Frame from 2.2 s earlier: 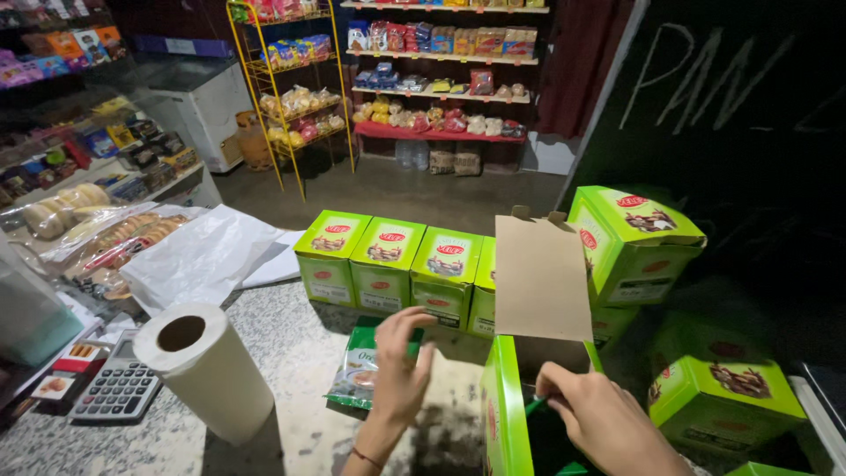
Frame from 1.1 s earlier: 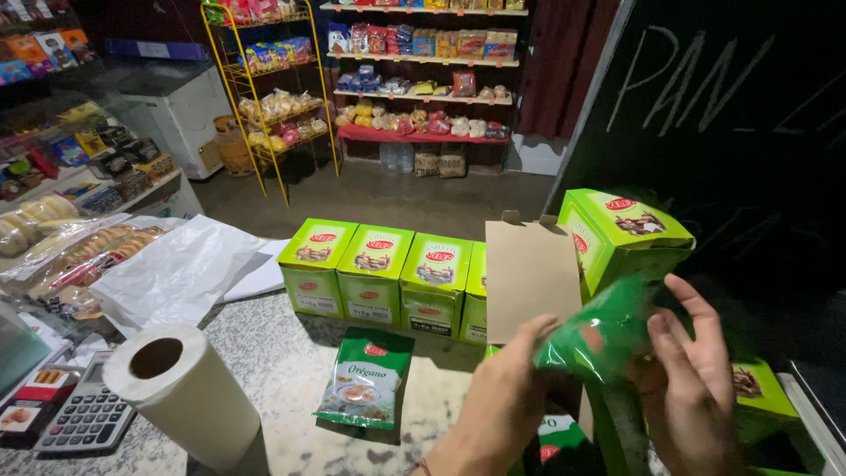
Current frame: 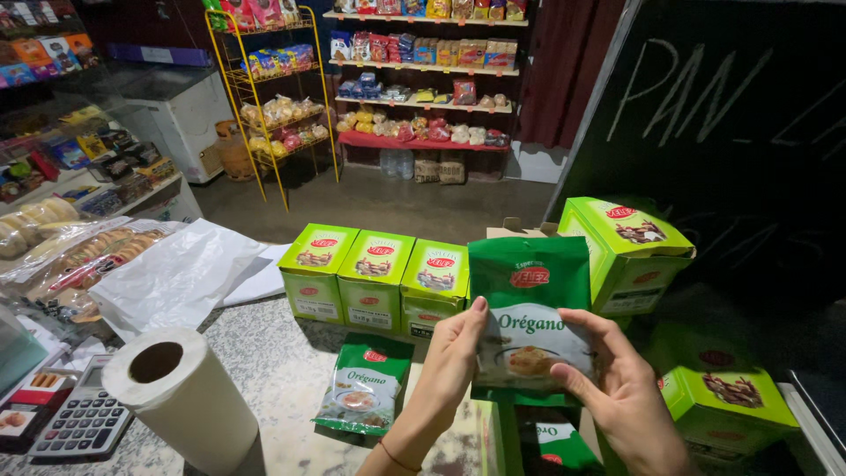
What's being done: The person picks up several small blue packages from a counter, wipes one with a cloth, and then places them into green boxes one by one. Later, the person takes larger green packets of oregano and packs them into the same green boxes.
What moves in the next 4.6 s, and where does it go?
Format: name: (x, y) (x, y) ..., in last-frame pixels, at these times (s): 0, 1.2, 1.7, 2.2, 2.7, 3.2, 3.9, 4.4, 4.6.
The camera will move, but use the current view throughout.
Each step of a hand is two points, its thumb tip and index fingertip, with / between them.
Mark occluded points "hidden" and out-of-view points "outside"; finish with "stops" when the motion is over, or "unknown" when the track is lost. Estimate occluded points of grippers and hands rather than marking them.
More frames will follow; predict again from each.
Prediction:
green oregano packet: (531, 321) (429, 412) (428, 422) (427, 394) stops
green oregano packet: hidden hidden hidden hidden hidden (543, 456) (524, 444) (545, 446) (550, 428)
left hand: (486, 303)/(492, 339) (397, 379)/(405, 363) (388, 371)/(400, 363) (512, 422)/(521, 391) (512, 472)/(528, 429) (510, 475)/(524, 388) (507, 474)/(517, 408) (509, 475)/(520, 382) (508, 466)/(525, 360)
right hand: (554, 367)/(560, 316) outside/(512, 442) outside outside (544, 469)/(521, 462) (537, 440)/(556, 451) (555, 468)/(530, 475) (536, 412)/(559, 420) (550, 383)/(574, 400)

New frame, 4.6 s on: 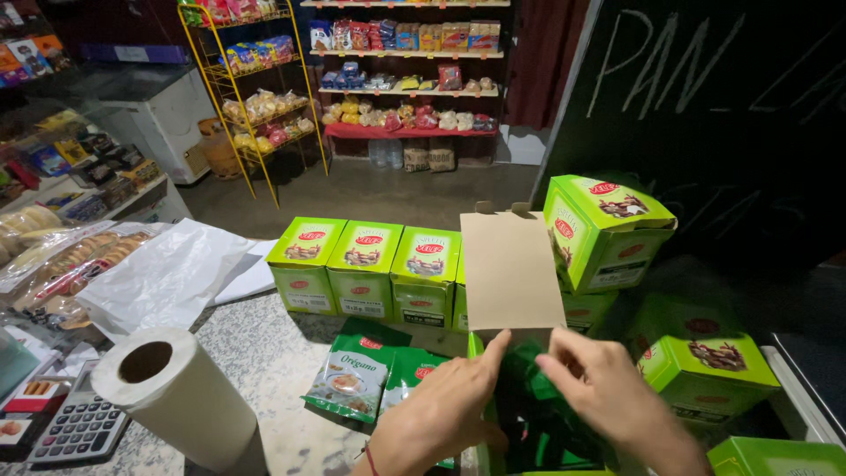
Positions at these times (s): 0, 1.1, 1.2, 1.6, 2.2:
green oregano packet: (542, 403) (526, 290) (505, 275) (513, 285) (502, 291)
left hand: (502, 442)/(515, 339) (503, 337)/(514, 317) (512, 320)/(507, 302) (479, 292)/(457, 333) (458, 281)/(445, 320)
right hand: (541, 360)/(564, 375) (617, 323)/(609, 307) (585, 321)/(587, 309) (549, 344)/(552, 325) (538, 354)/(545, 347)

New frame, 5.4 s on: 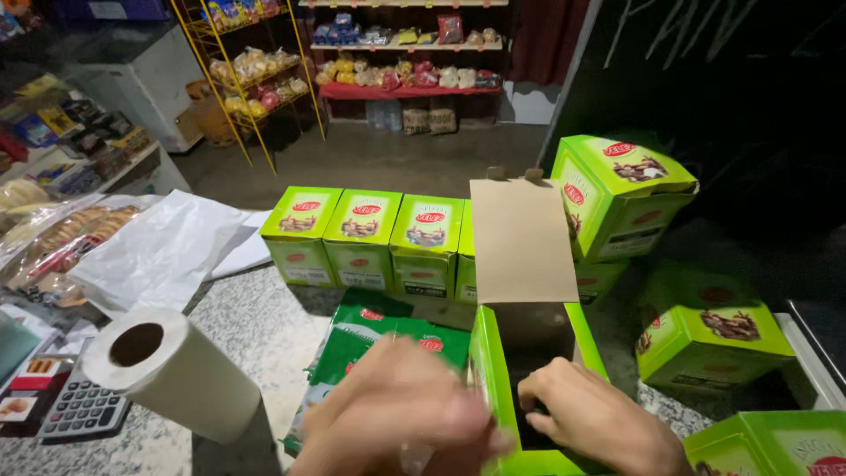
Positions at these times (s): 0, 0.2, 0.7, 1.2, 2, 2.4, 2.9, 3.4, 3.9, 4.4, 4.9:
green oregano packet: hidden hidden (559, 343) (583, 307) (486, 274) (396, 385) (409, 434) (417, 421) (402, 386) stops
green oregano packet: hidden hidden hidden hidden hidden hidden hidden hidden (528, 385) (537, 369) (581, 309)
left hand: (490, 442)/(484, 411) (538, 342)/(542, 311) (545, 334)/(519, 321) (530, 341)/(555, 289) (464, 259)/(474, 250) (383, 335)/(383, 327) (415, 415)/(396, 370) (466, 474)/(463, 404) (474, 443)/(466, 370) (532, 362)/(514, 359) (562, 395)/(533, 310)
right hand: (531, 423)/(534, 421) (539, 383)/(546, 382) (572, 297)/(598, 329) (637, 273)/(628, 287) (554, 314)/(555, 291) (540, 360)/(531, 334) (535, 446)/(521, 405) (532, 423)/(527, 414) (532, 367)/(538, 365) (539, 326)/(544, 329) (623, 276)/(638, 248)

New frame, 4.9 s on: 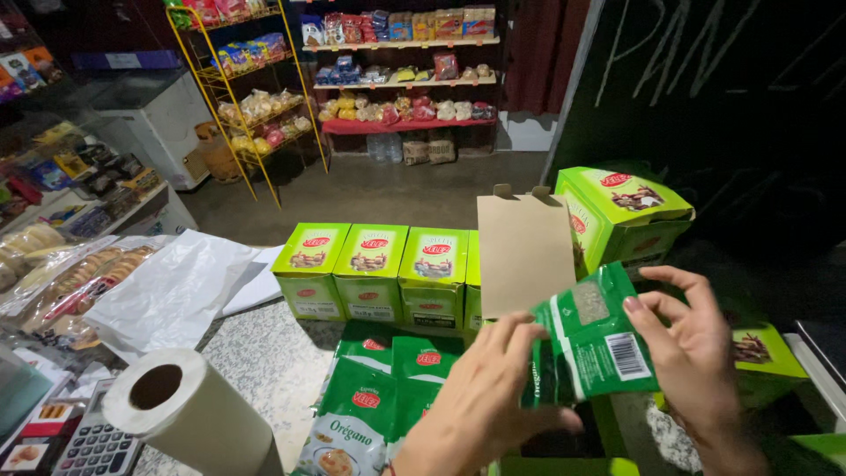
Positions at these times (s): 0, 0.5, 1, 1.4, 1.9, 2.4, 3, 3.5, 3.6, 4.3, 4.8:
green oregano packet: (588, 338) (556, 309) (541, 291) (526, 247) (573, 272) (377, 292) (327, 378) (329, 371) (317, 373) stops
left hand: (574, 426)/(541, 340) (524, 345)/(536, 320) (504, 317)/(491, 281) (481, 303)/(453, 280) (527, 336)/(516, 309) (404, 303)/(398, 303) (331, 363)/(315, 347) (342, 338)/(314, 314) (364, 331)/(344, 303) (550, 365)/(541, 339) (538, 345)/(519, 317)
right hand: (626, 304)/(639, 277) (612, 315)/(633, 267) (572, 343)/(572, 296) (582, 327)/(585, 283) (590, 315)/(586, 292) (565, 349)/(562, 309) (533, 442)/(521, 412) (532, 441)/(528, 431) (533, 431)/(532, 426) (530, 407)/(531, 403) (542, 386)/(543, 384)

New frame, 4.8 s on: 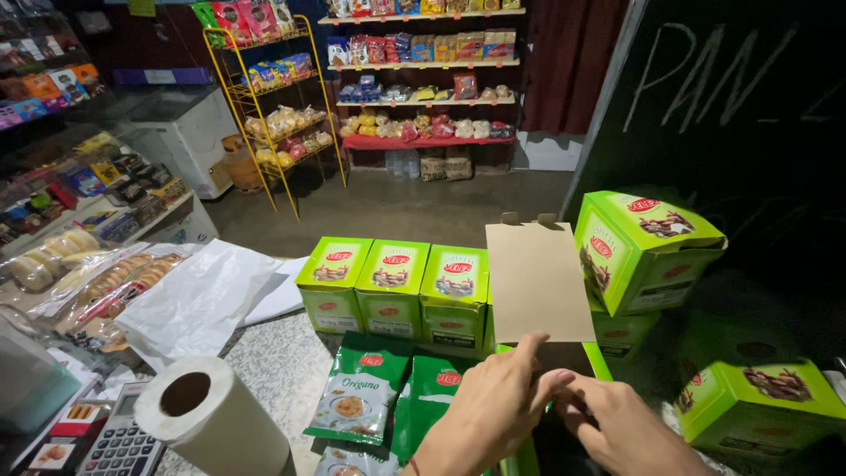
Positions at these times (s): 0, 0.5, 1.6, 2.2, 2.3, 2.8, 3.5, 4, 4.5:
green oregano packet: hidden (597, 382) (544, 328) (572, 301) (571, 302) (571, 321) (489, 312) (439, 394) (445, 407)
left hand: (571, 372)/(548, 342) (572, 443)/(572, 322) (494, 306)/(504, 311) (540, 344)/(527, 316) (550, 348)/(535, 319) (530, 335)/(527, 309) (466, 309)/(457, 289) (411, 364)/(414, 335) (418, 362)/(430, 341)
right hand: (569, 414)/(570, 412) (624, 342)/(626, 365) (576, 375)/(590, 323) (641, 340)/(646, 308) (609, 348)/(607, 336) (600, 343)/(598, 317) (584, 366)/(577, 324) outside/(546, 447) outside/(534, 468)

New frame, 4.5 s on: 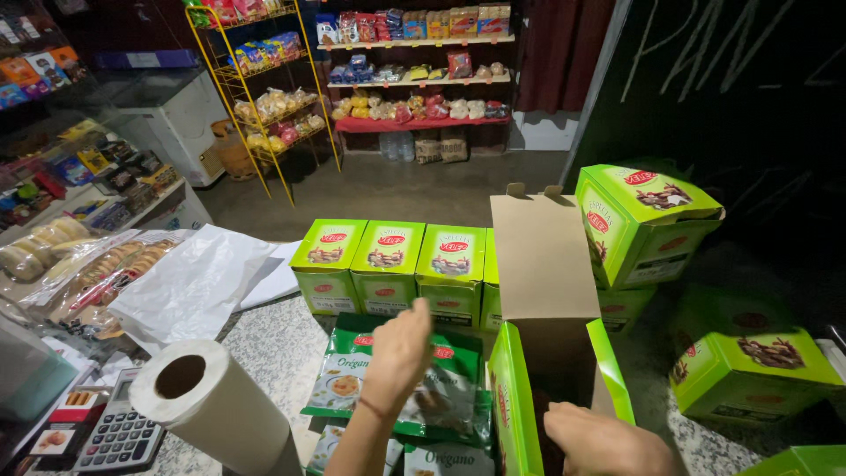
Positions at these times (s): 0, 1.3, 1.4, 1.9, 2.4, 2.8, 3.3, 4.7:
green oregano packet: (440, 385) (427, 374) stops
green oregano packet: hidden (550, 398) (557, 386) (603, 335) (534, 281) (553, 286) (565, 291) (374, 418)
left hand: (414, 341)/(425, 321) (525, 444)/(518, 391) (523, 445)/(518, 386) (578, 398)/(565, 368) (542, 333)/(547, 304) (560, 361)/(552, 311) (562, 343)/(555, 316) (348, 371)/(350, 377)
right hand: (566, 469)/(529, 441) (600, 398)/(563, 386) (611, 381)/(577, 370) (682, 330)/(671, 324) (552, 387)/(550, 365) (571, 352)/(623, 306) (570, 338)/(583, 304) (579, 354)/(568, 332)

